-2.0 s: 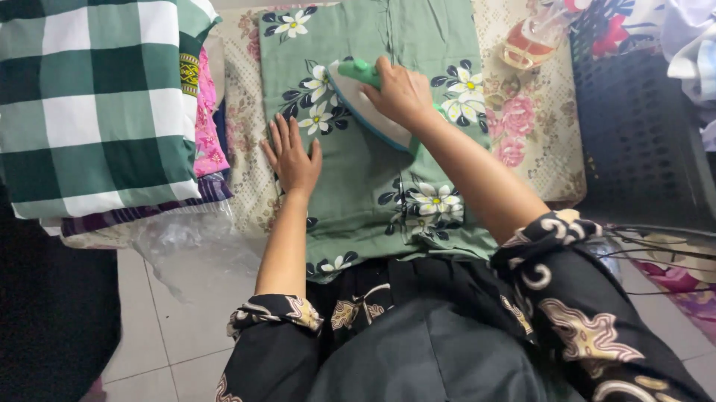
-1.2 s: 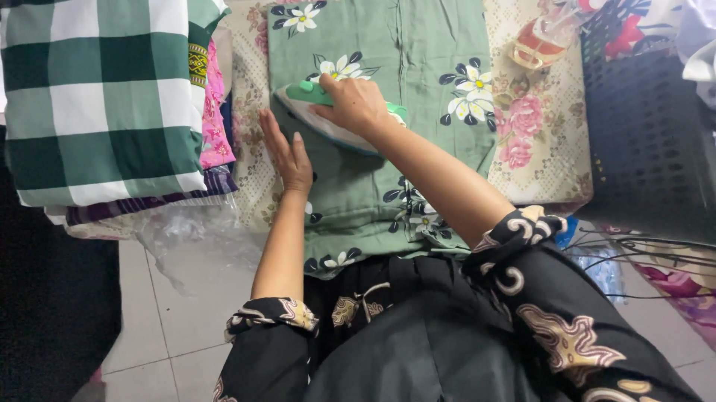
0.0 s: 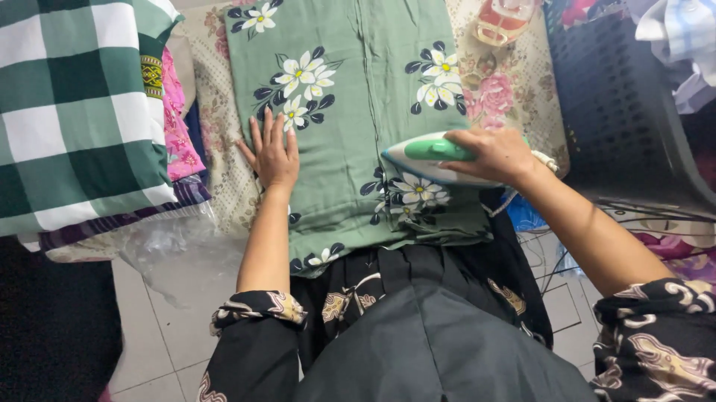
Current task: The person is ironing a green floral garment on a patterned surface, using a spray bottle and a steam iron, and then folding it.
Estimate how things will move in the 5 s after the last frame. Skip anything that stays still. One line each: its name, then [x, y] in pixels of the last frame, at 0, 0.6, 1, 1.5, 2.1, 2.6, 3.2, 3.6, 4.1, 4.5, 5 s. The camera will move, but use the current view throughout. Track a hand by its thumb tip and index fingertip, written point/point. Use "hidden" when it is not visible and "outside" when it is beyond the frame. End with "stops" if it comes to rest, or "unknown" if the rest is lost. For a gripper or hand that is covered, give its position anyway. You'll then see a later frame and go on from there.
green and white steam iron: [445, 160] [482, 148] [484, 122] [530, 99] stops
green floral garment: [356, 128] [356, 128] [356, 128] [356, 128] [360, 115] [356, 88] [358, 88] [349, 97] stops
clear spray bottle with pink nozzle: [506, 19] [506, 19] [506, 19] [506, 19] [506, 19] [506, 19] [506, 19] [506, 19] [497, 11] [461, 125] [400, 178]
left hand: [291, 131]/[281, 116] [292, 131]/[281, 116] [293, 131]/[281, 116] [280, 125]/[244, 111] [254, 98]/[247, 92] [259, 93]/[223, 84] [291, 180]/[270, 154] [329, 144]/[312, 113] [347, 146]/[333, 118] stops
right hand: [449, 166]/[448, 137] [483, 141]/[499, 122] [484, 107]/[506, 94] [478, 110]/[493, 78] [451, 74]/[463, 60] [434, 90]/[443, 60] [420, 175]/[416, 149] [492, 37]/[524, 2] outside [444, 65]/[439, 67] [345, 139]/[352, 145]

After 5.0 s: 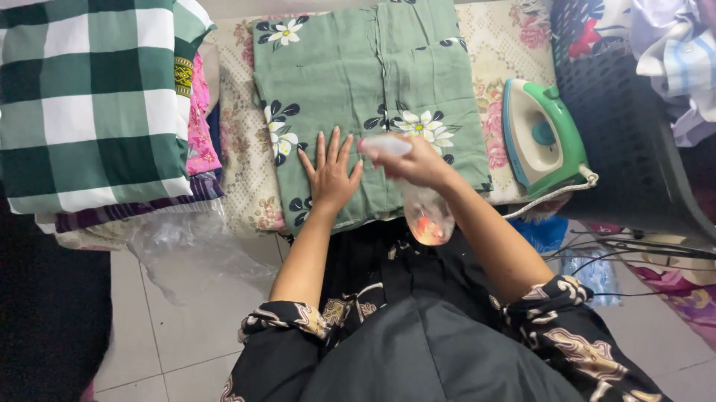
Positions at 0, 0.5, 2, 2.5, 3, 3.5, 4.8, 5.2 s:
green and white steam iron: [543, 136] [543, 136] [522, 136] [418, 108] [449, 177] [423, 140] [331, 139] [357, 217]
clear spray bottle with pink nozzle: [418, 199] [498, 233] [528, 54] stops
left hand: [359, 164]/[351, 137] [360, 163]/[351, 136] [360, 161]/[349, 133] [358, 162]/[346, 134] [357, 162]/[349, 136] [324, 157]/[306, 130] [266, 155]/[249, 137] [277, 154]/[275, 137]
right hand: [366, 157]/[372, 163] [466, 175]/[484, 171] [520, 119]/[547, 117] [406, 100]/[430, 87] [448, 186]/[449, 161] [418, 134]/[434, 115] [315, 142]/[326, 120] [347, 237]/[346, 211]

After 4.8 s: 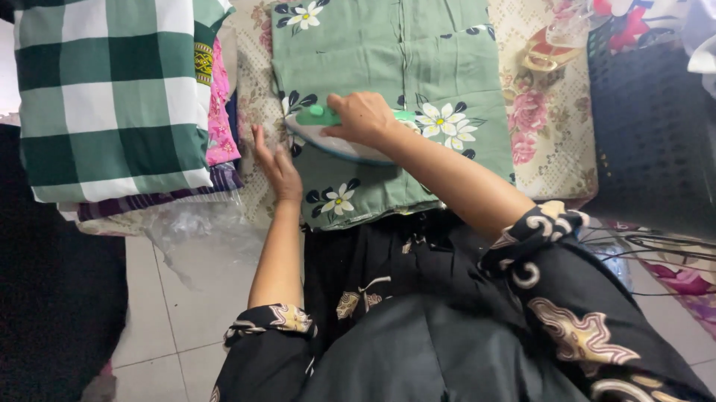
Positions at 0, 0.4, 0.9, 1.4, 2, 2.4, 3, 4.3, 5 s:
green and white steam iron: [345, 131] [368, 210] [457, 133] [464, 160] [395, 158] [349, 125] [429, 161] [552, 143] [477, 102]
left hand: [277, 145]/[260, 126] [289, 145]/[286, 127] [316, 148]/[297, 124] [313, 149]/[295, 124] [302, 142]/[286, 124] [281, 141]/[268, 122] [307, 139]/[282, 121] [430, 158]/[440, 151] [417, 205]/[437, 192]
right hand: [328, 133]/[339, 110] [357, 230]/[357, 204] [449, 133]/[468, 112] [460, 170]/[460, 142] [386, 167]/[392, 144] [333, 129]/[349, 105] [417, 169]/[431, 144] [550, 132]/[579, 111] [471, 93]/[488, 71]

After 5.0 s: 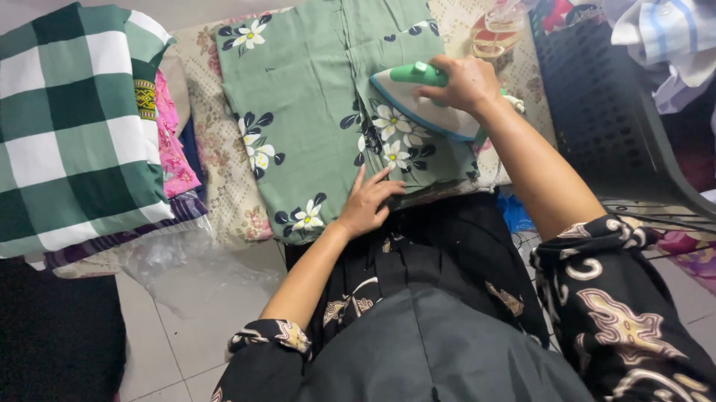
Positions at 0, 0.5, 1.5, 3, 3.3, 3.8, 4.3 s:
green and white steam iron: [427, 100] [432, 154] [418, 171] [517, 116] [525, 124] stops
green floral garment: [341, 114] [341, 114] [341, 114] [341, 114] [341, 114] [347, 147] [352, 181]
left hand: [386, 209]/[402, 193] [276, 190]/[268, 170] [262, 182]/[233, 167] [263, 185]/[233, 168] [273, 199]/[246, 187] [278, 245]/[270, 239] [281, 307]/[247, 280]
right hand: [419, 93]/[432, 69] [431, 166]/[426, 138] [408, 186]/[411, 158] [507, 95]/[533, 64] [441, 156]/[465, 144] [454, 194]/[476, 167] [466, 264]/[458, 256]

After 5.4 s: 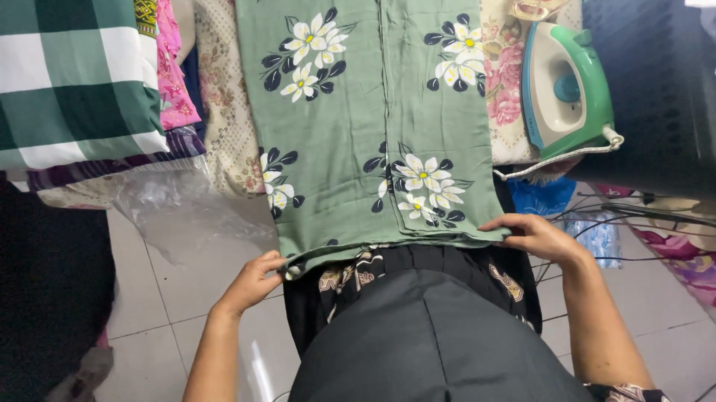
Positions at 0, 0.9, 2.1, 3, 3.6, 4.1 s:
green floral garment: [371, 128] [371, 90] [371, 90] [372, 71] [372, 47] [361, 44]
left hand: [283, 279]/[296, 269] [355, 134]/[352, 103] [295, 31]/outside [276, 190]/[284, 171] [291, 118]/[267, 83] [292, 102]/[287, 71]
right hand: [503, 248]/[485, 232] [414, 117]/[416, 88] [425, 99]/[440, 67] [513, 173]/[493, 155] [480, 95]/[501, 73] [435, 94]/[440, 66]

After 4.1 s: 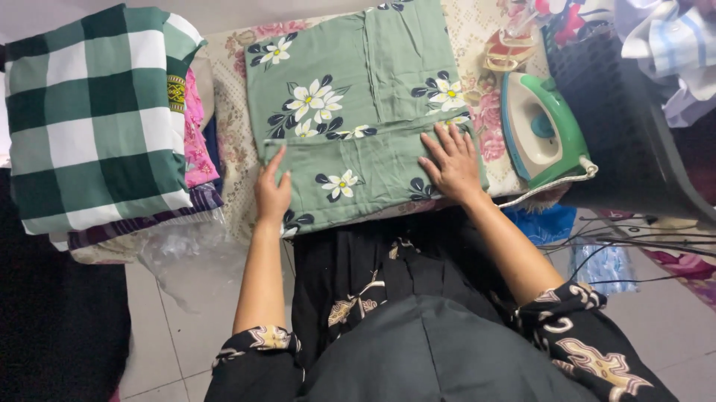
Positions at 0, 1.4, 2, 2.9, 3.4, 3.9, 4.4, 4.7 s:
green and white steam iron: [544, 128] [544, 128] [544, 128] [544, 128] [517, 143] [405, 152] [361, 158] [309, 163]
clear spray bottle with pink nozzle: [512, 44] [408, 208] [515, 101] [477, 61] stops
left hand: [289, 175]/[283, 150] [301, 178]/[287, 156] [302, 179]/[285, 153] [302, 179]/[286, 152] [301, 179]/[285, 154] [296, 177]/[277, 154] [261, 172]/[254, 155] [245, 176]/[245, 156]
right hand: [419, 160]/[421, 136] [362, 175]/[362, 156] [511, 59]/[541, 28] [517, 79]/[548, 39] [517, 125]/[551, 136] [406, 147]/[427, 130] [356, 163]/[372, 140] [294, 168]/[314, 147]

